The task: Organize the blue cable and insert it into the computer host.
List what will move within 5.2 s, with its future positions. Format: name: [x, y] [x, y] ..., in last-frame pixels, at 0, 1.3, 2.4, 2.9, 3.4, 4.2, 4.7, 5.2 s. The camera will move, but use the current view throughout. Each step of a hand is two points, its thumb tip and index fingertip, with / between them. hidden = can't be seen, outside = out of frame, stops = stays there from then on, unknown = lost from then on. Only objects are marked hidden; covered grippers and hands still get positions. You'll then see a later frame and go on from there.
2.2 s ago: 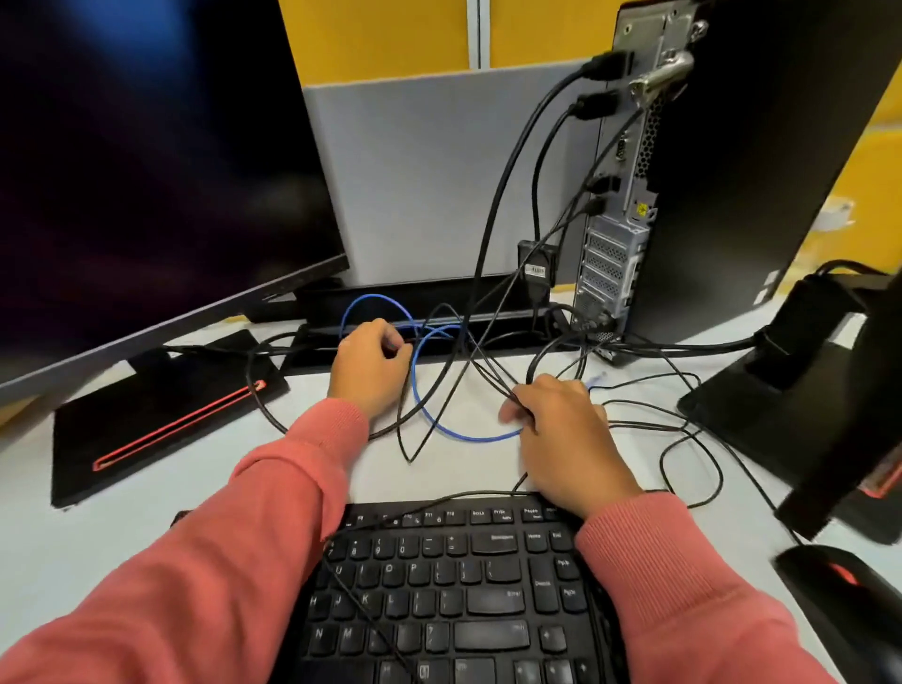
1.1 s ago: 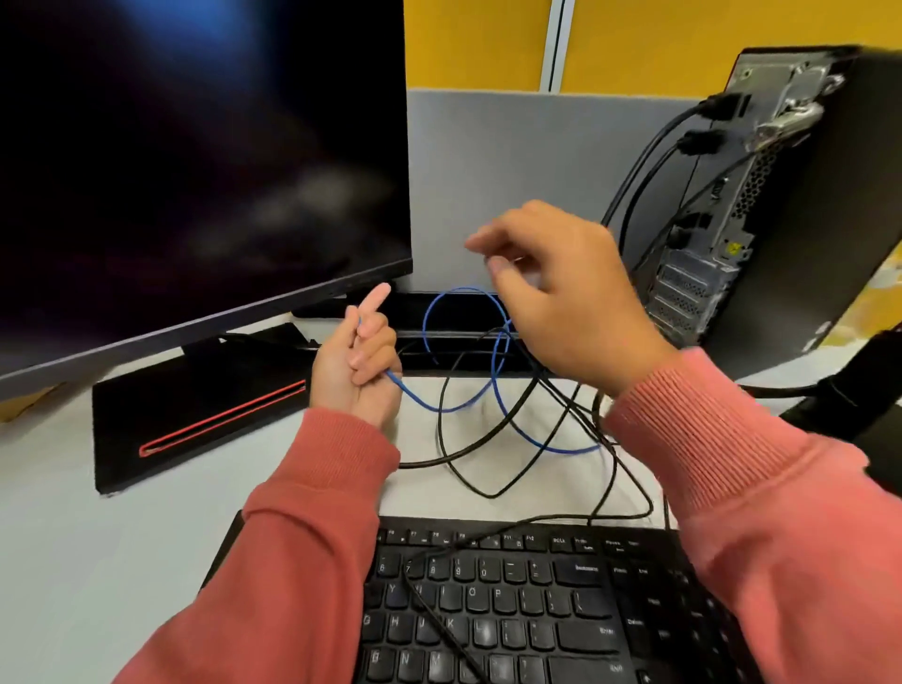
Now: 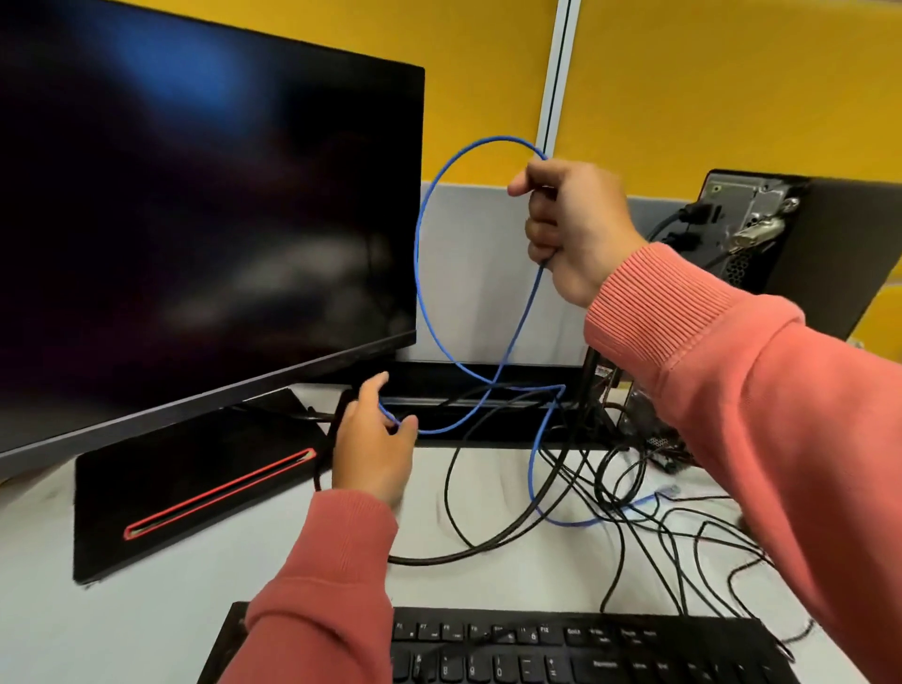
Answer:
blue network cable: [496, 374] [486, 423] [457, 417] [454, 421] [455, 422] [492, 268] [490, 266] [517, 228]
left hand: [408, 414]/[385, 371] [440, 384]/[454, 388] [490, 465]/[486, 472] [482, 472]/[481, 475] [475, 466]/[479, 455] [439, 414]/[444, 436] [454, 447]/[449, 400] [476, 431]/[449, 447]
right hand: [532, 181]/[516, 192] [463, 351]/[511, 369] [489, 412]/[495, 408] unknown

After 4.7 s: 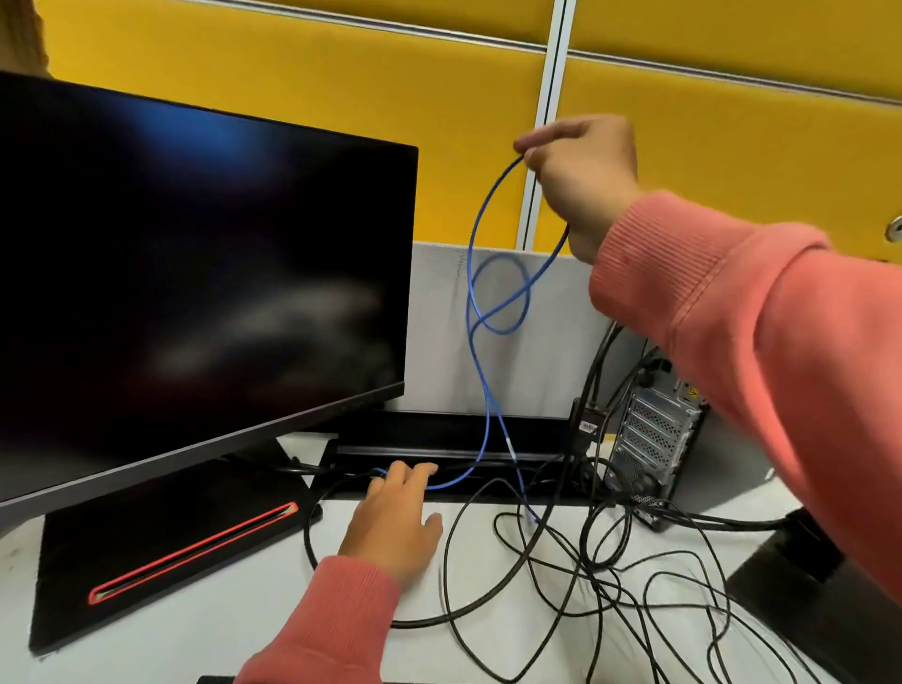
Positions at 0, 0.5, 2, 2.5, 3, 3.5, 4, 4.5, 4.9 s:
blue network cable: [476, 324] [502, 290] [459, 450] [452, 473] [458, 473] [447, 488] [398, 461] [380, 484] [368, 535]
thick black cable: [486, 599] [486, 599] [486, 599] [483, 610] [477, 613] [476, 599] [467, 582] [487, 588] [478, 596]
left hand: [439, 503]/[435, 453] [461, 486]/[434, 503] [452, 492]/[441, 441] [449, 492]/[442, 466] [446, 461]/[450, 473] [422, 476]/[422, 504] [336, 465]/[349, 420] [333, 413]/[349, 412] [285, 371]/[341, 387]
right hand: [545, 167]/[514, 150] outside [504, 400]/[509, 410] [455, 401]/[481, 488] [471, 366]/[472, 450] [465, 492]/[485, 488] [485, 406]/[492, 417] [523, 364]/[515, 357] [480, 445]/[487, 449]

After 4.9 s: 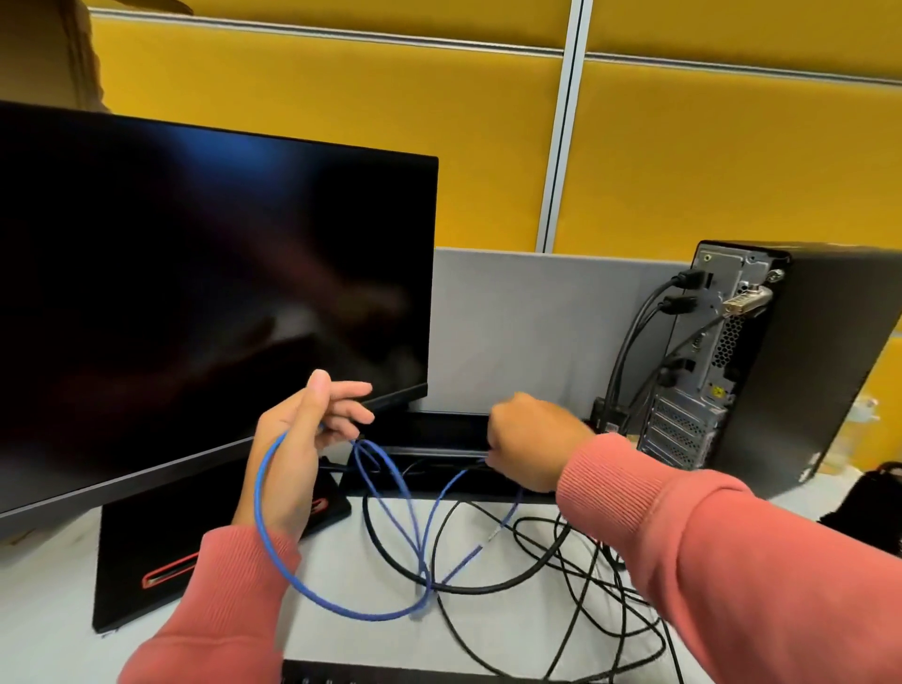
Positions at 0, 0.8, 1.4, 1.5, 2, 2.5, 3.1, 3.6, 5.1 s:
blue network cable: [395, 529] [404, 513] [500, 522] [498, 515] [443, 517] [442, 429] [447, 343] [576, 444] [581, 549]
thick black cable: [500, 585] [505, 607] [505, 607] [512, 633] [500, 608] [515, 601] stops
left hand: [316, 373]/[367, 388] [373, 351]/[406, 371] [502, 486]/[487, 492] [490, 479]/[476, 500] [433, 507]/[403, 518] [428, 385]/[423, 427] [410, 277]/[424, 315] [489, 407]/[556, 350] [674, 394]/[676, 421]
right hand: [502, 444]/[508, 448] [490, 425]/[500, 468] [474, 450]/[484, 478] [472, 452]/[487, 476] [523, 410]/[502, 410] [494, 452]/[468, 405] [594, 377]/[603, 421] [748, 363]/[718, 356] [692, 392]/[680, 377]

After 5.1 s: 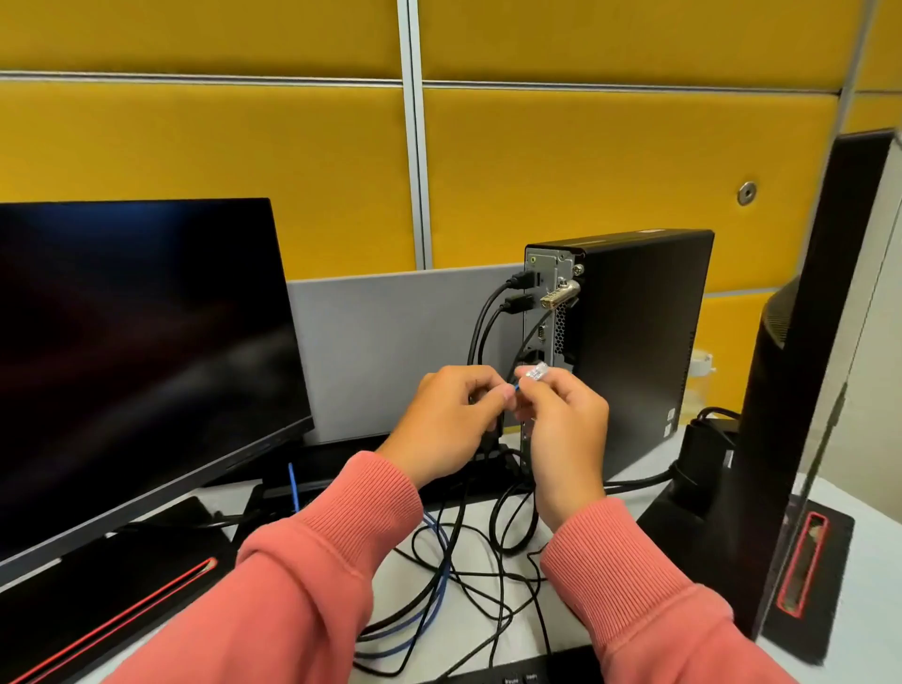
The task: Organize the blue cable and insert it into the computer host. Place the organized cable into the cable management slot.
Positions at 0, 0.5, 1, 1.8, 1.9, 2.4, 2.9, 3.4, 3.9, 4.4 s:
blue network cable: [437, 550] [377, 428] [382, 423] [386, 425] [385, 423] [461, 397] [461, 397] [391, 472] [399, 447] [388, 445]
thick black cable: [430, 585] [430, 585] [430, 585] [430, 585] [430, 585] [430, 585] [430, 585] [391, 608] [399, 564] [415, 582]
thin black cables: [493, 592] [493, 592] [493, 592] [493, 592] [493, 592] [493, 592] [493, 592] [434, 624] [441, 635] [451, 627]
left hand: [509, 388]/[513, 413] [497, 372]/[501, 373] [504, 374]/[509, 369] [503, 376]/[515, 366] [506, 375]/[516, 363] [415, 476]/[467, 427] [265, 650]/[329, 581] [323, 541]/[317, 552] [335, 506]/[334, 517] [352, 526]/[371, 502]
right hand: [526, 383]/[512, 373] [610, 273]/[614, 241] [586, 269]/[568, 248] [571, 258]/[554, 251] [567, 259]/[553, 252] [537, 283]/[569, 238] [421, 540]/[376, 495] [432, 550]/[397, 539] [415, 499]/[410, 503] [431, 469]/[429, 470]

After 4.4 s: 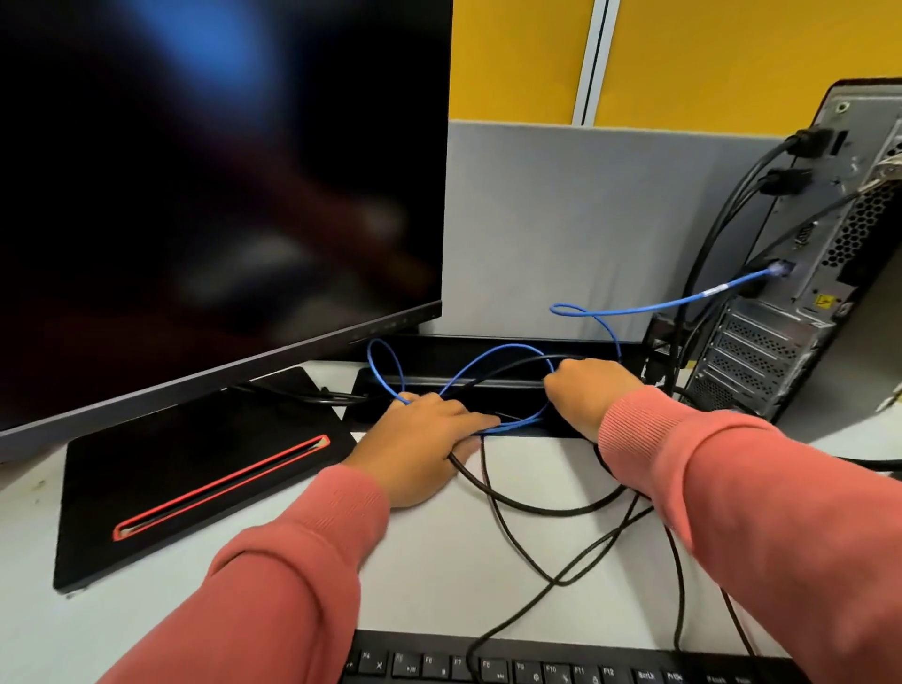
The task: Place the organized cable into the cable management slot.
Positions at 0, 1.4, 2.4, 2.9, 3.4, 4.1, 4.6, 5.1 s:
blue network cable: [514, 353] [559, 337] [567, 335] [574, 388] [569, 387] [574, 384] [566, 367] [564, 359]
thick black cable: [543, 511] [544, 506] [553, 494] [549, 492] [550, 483] [546, 504] [527, 416] [524, 412]
thin black cables: [571, 564] [575, 532] [566, 520] [562, 524] [556, 511] [542, 516] [474, 528] [546, 512]
left hand: [477, 435]/[497, 413] [446, 425]/[459, 325] [503, 445]/[494, 397] [491, 431]/[491, 398] [501, 423]/[496, 396] [462, 483]/[506, 429] [473, 449]/[488, 393] [490, 407]/[473, 433]
right hand: [571, 389]/[562, 390] [556, 359]/[560, 382] [569, 399]/[589, 352] [564, 412]/[564, 416] [570, 408]/[572, 415] [609, 503]/[556, 481] [561, 396]/[542, 393] [563, 392]/[540, 389]

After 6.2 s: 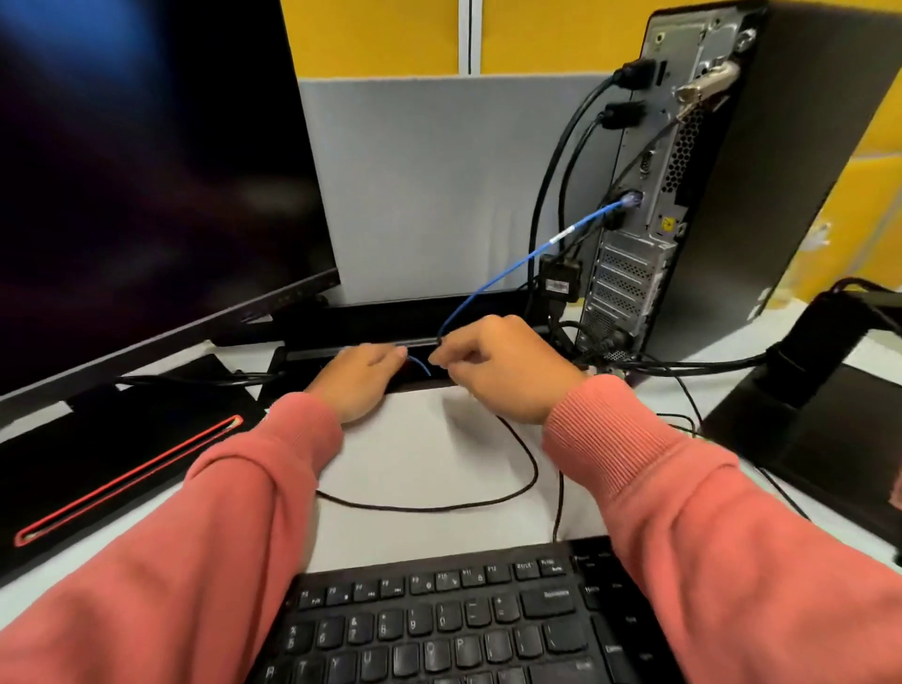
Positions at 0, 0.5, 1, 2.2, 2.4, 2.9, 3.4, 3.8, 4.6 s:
thin black cables: [514, 487] [514, 487] [507, 426] [544, 437] [559, 443] [517, 431] [536, 453] [622, 447] [519, 412]
left hand: [405, 346]/[412, 366] [490, 447]/[514, 415] [463, 420]/[451, 402] [459, 370]/[445, 378] [506, 437]/[504, 414] [412, 299]/[408, 310] [441, 318]/[452, 315] [620, 465]/[623, 383] [374, 334]/[377, 344]
right hand: [457, 365]/[430, 364] [548, 438]/[522, 421] [623, 432]/[589, 409] [670, 438]/[620, 364] [641, 430]/[601, 373] [652, 399]/[621, 370] [617, 442]/[607, 452] [628, 399]/[632, 412] [647, 421]/[634, 440]

